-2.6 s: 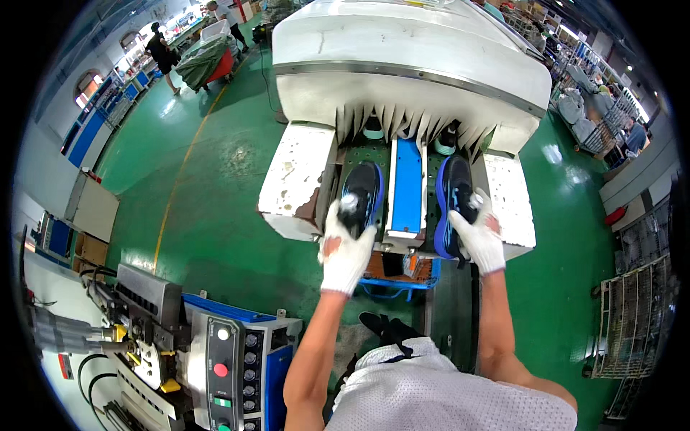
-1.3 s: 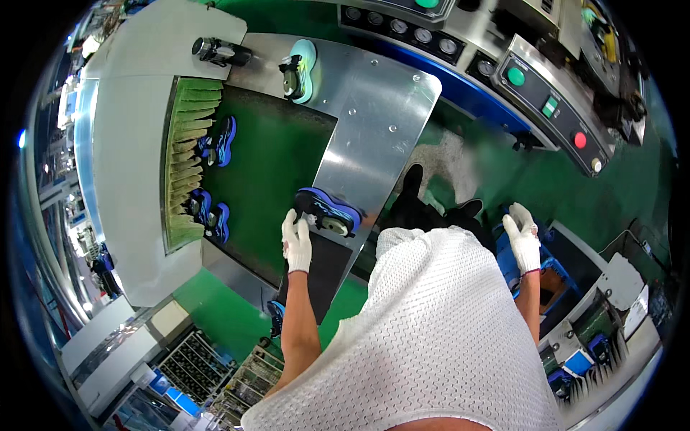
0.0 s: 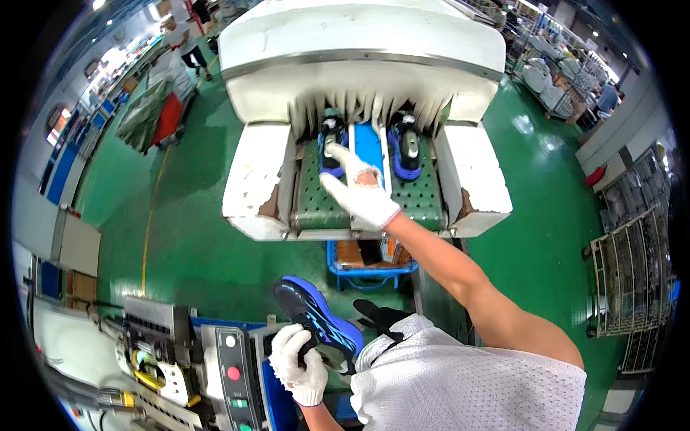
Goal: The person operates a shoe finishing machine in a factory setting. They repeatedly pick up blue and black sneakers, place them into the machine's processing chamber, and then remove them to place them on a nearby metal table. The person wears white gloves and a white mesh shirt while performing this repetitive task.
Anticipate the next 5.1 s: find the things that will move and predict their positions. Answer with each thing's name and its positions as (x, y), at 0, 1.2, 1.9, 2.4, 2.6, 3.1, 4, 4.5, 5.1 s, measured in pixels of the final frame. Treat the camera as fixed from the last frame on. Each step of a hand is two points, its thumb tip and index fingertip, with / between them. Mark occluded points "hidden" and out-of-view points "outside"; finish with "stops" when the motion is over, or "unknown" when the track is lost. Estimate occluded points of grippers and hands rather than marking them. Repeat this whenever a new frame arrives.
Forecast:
black and blue sneaker: (332, 143) (333, 144) (369, 141) (366, 184) (313, 192) (286, 377) outside outside outside
black and blue sneaker: (318, 321) (317, 258) (312, 184) (329, 132) stops
left hand: (308, 353)/(308, 337) (315, 277)/(318, 261) (312, 180)/(319, 172) (315, 165)/(311, 147) (307, 268)/(298, 257) (327, 360)/(288, 382) outside outside (498, 417)/(512, 414)
right hand: (325, 184)/(330, 155) (335, 113)/(337, 114) (398, 100)/(385, 93) (404, 158)/(394, 142) (329, 165)/(326, 144) (282, 370)/(260, 369) unknown

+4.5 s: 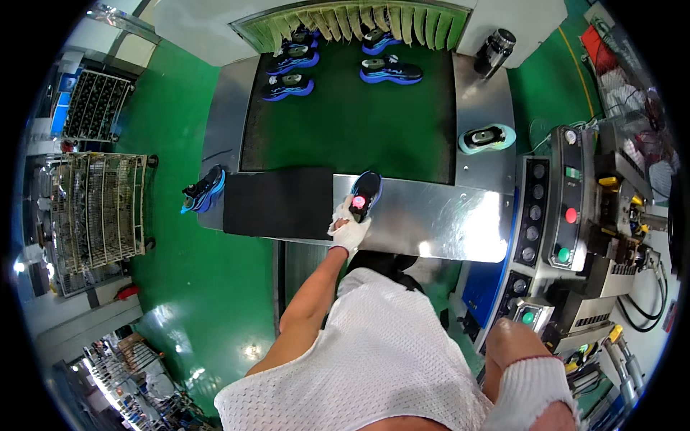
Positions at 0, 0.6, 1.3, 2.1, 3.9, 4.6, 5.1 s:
black sneaker with cyan trim: (205, 190) (205, 190) (215, 178) (216, 180) outside outside outside
left hand: (369, 219)/(351, 197) (255, 204)/(237, 197) (210, 183)/(203, 183) (201, 181)/(206, 175) (434, 426)/outside (414, 327)/(432, 325) (365, 259)/(374, 246)
right hand: outside (372, 215)/(337, 181) (430, 209)/(436, 211) (415, 227)/(425, 227) (405, 399)/outside outside outside

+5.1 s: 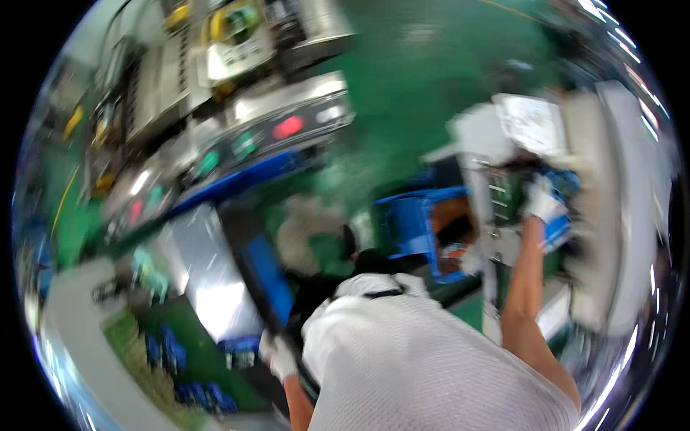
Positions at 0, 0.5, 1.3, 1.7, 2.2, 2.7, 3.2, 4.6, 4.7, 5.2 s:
black sneaker with cyan trim: (558, 185) (564, 200) (360, 232) (427, 233) (561, 191) hidden hidden (575, 164) (575, 164) hidden
left hand: (278, 335)/(268, 328) (270, 316)/(258, 309) (339, 214)/(337, 201) (388, 214)/(382, 190) (376, 249)/(351, 221) (269, 366)/(259, 378) (246, 342)/(235, 345) (246, 325)/(232, 323) (246, 343)/(234, 342) (256, 386)/(256, 398)
right hand: (535, 181)/(545, 177) (550, 193)/(552, 194) (378, 280)/(393, 230) (408, 248)/(414, 227) (556, 177)/(561, 169) (527, 127)/(540, 118) (358, 205)/(367, 178) (407, 202)/(417, 185) (405, 198)/(410, 184) (360, 217)/(367, 202)

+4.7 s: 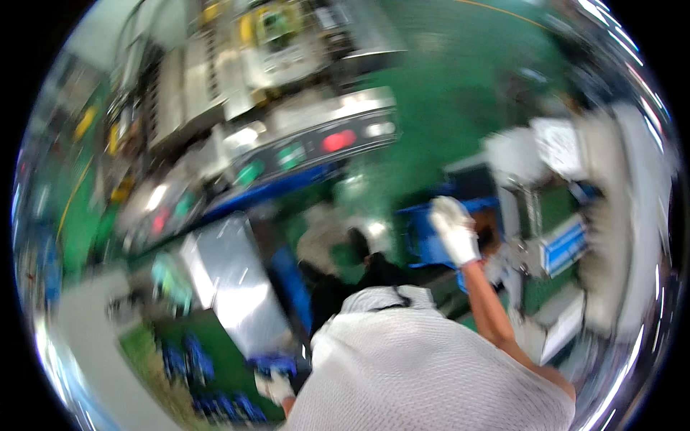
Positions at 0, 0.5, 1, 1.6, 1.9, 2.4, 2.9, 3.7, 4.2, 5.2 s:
black and blue sneaker: (248, 409) (248, 409) (247, 403) (195, 335) (219, 218) (392, 116) (376, 106) (288, 14) (253, 27) (253, 27)
mint green sneaker: (278, 22) (278, 22) (278, 22) (278, 22) (278, 22) (281, 14) (269, 24) (217, 263) (226, 252) (233, 264)
mint green sneaker: (170, 280) (170, 280) (170, 280) (170, 280) (170, 280) (170, 280) (170, 280) (170, 280) (170, 280) (245, 253)
left hand: (271, 360)/(257, 360) (278, 401)/(278, 412) (250, 412)/(253, 411) (222, 344)/(216, 344) (257, 271)/(233, 254) (281, 34)/(253, 32) (265, 29)/(259, 37) (233, 265)/(222, 273) (244, 260)/(235, 262) (248, 280)/(238, 272)
right hand: (432, 215)/(435, 201) (384, 232)/(389, 217) (340, 255)/(344, 236) (236, 335)/(209, 322) (272, 255)/(274, 223) (399, 155)/(378, 143) (388, 145)/(391, 137) (281, 25)/(295, 22) (282, 165)/(260, 133) (258, 259)/(264, 247)

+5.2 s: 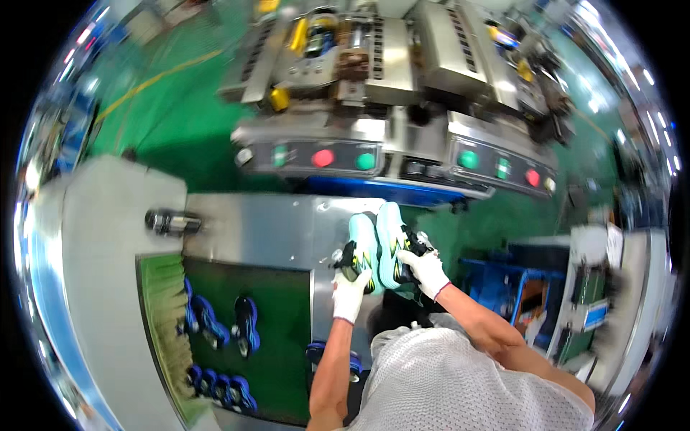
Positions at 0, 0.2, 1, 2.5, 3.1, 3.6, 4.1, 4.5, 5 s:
mint green sneaker: (361, 251) (476, 263) (620, 292) hidden hidden hidden hidden hidden hidden
mint green sneaker: (395, 245) (489, 260) (599, 331) hidden hidden hidden hidden hidden hidden
black and blue sneaker: (246, 325) hidden hidden (276, 312) (447, 105) (447, 104) (291, 48) (318, 35) (292, 46)
black and blue sneaker: (320, 38) (320, 38) (320, 38) (320, 38) (300, 40) (291, 40) (270, 232) (336, 324) (330, 344)
left hand: (372, 273)/(352, 261) (442, 281)/(423, 259) (593, 285)/(601, 265) (293, 328)/(269, 314) (304, 55)/(283, 40) (294, 30)/(267, 25) (280, 241)/(251, 246) (347, 315)/(336, 332) (341, 333)/(327, 348)
right hand: (402, 255)/(404, 246) (484, 269)/(483, 262) (590, 325)/(587, 337) (372, 260)/(368, 260) (471, 139)/(429, 117) (474, 132)/(447, 122) (302, 50)/(292, 46) (302, 34)/(310, 35) (291, 74)/(285, 53)

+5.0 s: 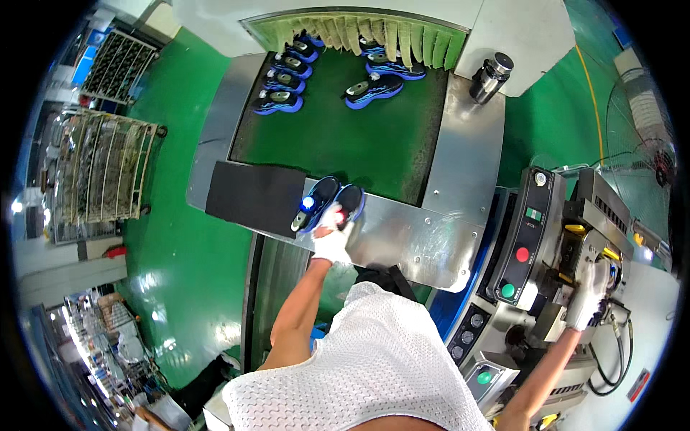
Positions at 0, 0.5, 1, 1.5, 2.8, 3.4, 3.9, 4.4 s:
black and blue sneaker: hidden hidden hidden hidden outside (519, 416) (526, 405) (491, 359)
black and blue sneaker: (277, 102) (277, 102) (290, 106) (443, 238) outside outside outside (525, 409)
left hand: (355, 224)/(343, 205) (315, 154)/(297, 137) (281, 103)/(277, 100) (428, 268)/(436, 265) (506, 412)/(520, 409) (519, 406)/(534, 391) (537, 393)/(539, 386) (469, 330)/(490, 314)
right hand: (589, 268)/(603, 265) (499, 302)/(532, 299) (433, 288)/(466, 286) (406, 261)/(434, 257) outside/(424, 430) outside outside (524, 405)/(517, 409)

